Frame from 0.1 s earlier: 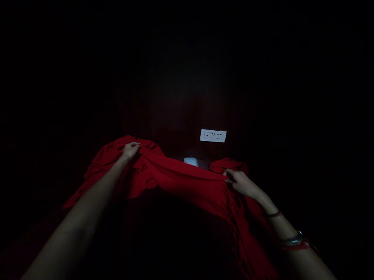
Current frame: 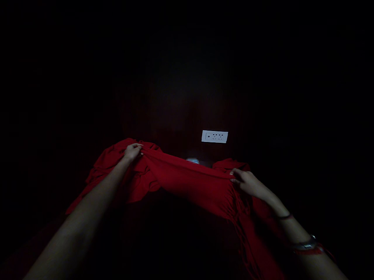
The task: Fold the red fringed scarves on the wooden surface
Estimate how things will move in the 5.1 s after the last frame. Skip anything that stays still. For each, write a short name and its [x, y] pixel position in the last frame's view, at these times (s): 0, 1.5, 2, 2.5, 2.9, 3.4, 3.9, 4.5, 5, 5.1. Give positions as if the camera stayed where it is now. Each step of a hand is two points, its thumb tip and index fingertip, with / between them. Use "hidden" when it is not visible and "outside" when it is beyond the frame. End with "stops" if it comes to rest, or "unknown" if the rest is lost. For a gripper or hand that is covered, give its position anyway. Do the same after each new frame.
red fringed scarf: [187, 180] [169, 181] [177, 172] [187, 173] [187, 171] [191, 147] [179, 148] [176, 157] [185, 167] [183, 165]
left hand: [141, 147]/[144, 146] [160, 162]/[162, 153] [154, 160]/[158, 166] [172, 157]/[173, 154] [169, 154]/[168, 145] [173, 120]/[163, 99] [164, 74]/[164, 60] [164, 87]/[167, 81] [177, 107]/[176, 107] [180, 106]/[179, 108]
right hand: [232, 179]/[229, 178] [177, 188]/[180, 161] [177, 153]/[181, 153] [196, 158]/[201, 156] [196, 152]/[197, 149] [211, 111]/[211, 111] [211, 81]/[212, 80] [207, 104]/[209, 98] [207, 112]/[207, 104] [201, 119]/[200, 105]

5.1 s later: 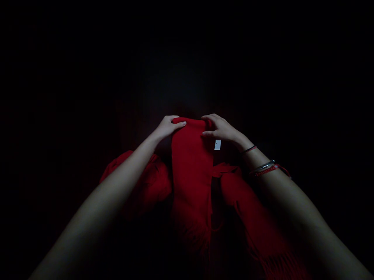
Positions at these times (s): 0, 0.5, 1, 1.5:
red fringed scarf: [192, 173] [188, 171] [192, 162] [196, 136]
left hand: [187, 123]/[185, 124] [191, 137]/[190, 131] [190, 151]/[188, 146] [171, 162]/[170, 159]
right hand: [203, 133]/[201, 122] [199, 126]/[198, 124] [199, 116]/[199, 115] [211, 93]/[211, 91]

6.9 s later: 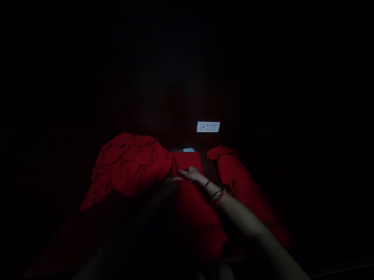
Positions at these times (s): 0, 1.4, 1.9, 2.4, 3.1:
red fringed scarf: [194, 198] hidden [182, 170] [187, 170] [194, 184]

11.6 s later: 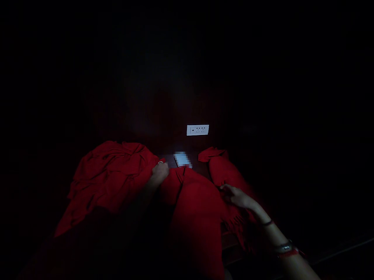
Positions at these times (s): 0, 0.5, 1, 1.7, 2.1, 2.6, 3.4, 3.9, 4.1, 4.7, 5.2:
red fringed scarf: [196, 206] [198, 202] [203, 201] [196, 181] [189, 175] [179, 189] [170, 182] [168, 168] [169, 172] [164, 183] [164, 178]
left hand: [168, 169]/[168, 168] [172, 166]/[170, 165] [170, 166]/[173, 159] [168, 158]/[168, 156] [153, 145]/[152, 146] [162, 162]/[157, 150] [155, 165]/[155, 161] [149, 157]/[149, 155] [144, 161]/[144, 160] [146, 164]/[146, 162] [139, 163]/[143, 160]
right hand: [226, 199]/[220, 191] [226, 184]/[221, 177] [227, 185]/[222, 179] [226, 183]/[222, 177] [235, 187]/[229, 189] [188, 186]/[187, 178] [171, 172]/[172, 160] [176, 154]/[175, 145] [178, 157]/[176, 150] [164, 170]/[161, 157] [175, 162]/[170, 158]

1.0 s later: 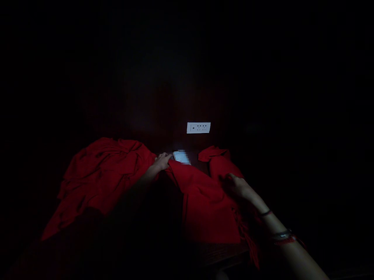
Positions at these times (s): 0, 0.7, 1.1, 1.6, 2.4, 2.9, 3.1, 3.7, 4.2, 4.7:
red fringed scarf: [203, 202] [195, 181] [189, 175] [178, 190] [169, 182] [167, 167] [167, 171] [162, 183] [161, 178] [158, 182]
left hand: [169, 165]/[172, 157] [167, 157]/[167, 154] [152, 142]/[150, 143] [160, 160]/[156, 147] [152, 163]/[153, 160] [147, 155]/[147, 153] [141, 160]/[141, 158] [143, 162]/[143, 160] [135, 162]/[139, 158] [139, 159]/[141, 157]
right hand: [229, 186]/[224, 179] [228, 184]/[223, 178] [238, 189]/[232, 190] [187, 187]/[187, 178] [169, 171]/[170, 159] [176, 152]/[174, 143] [177, 156]/[175, 148] [163, 169]/[160, 156] [174, 161]/[169, 157] [162, 171]/[164, 171]

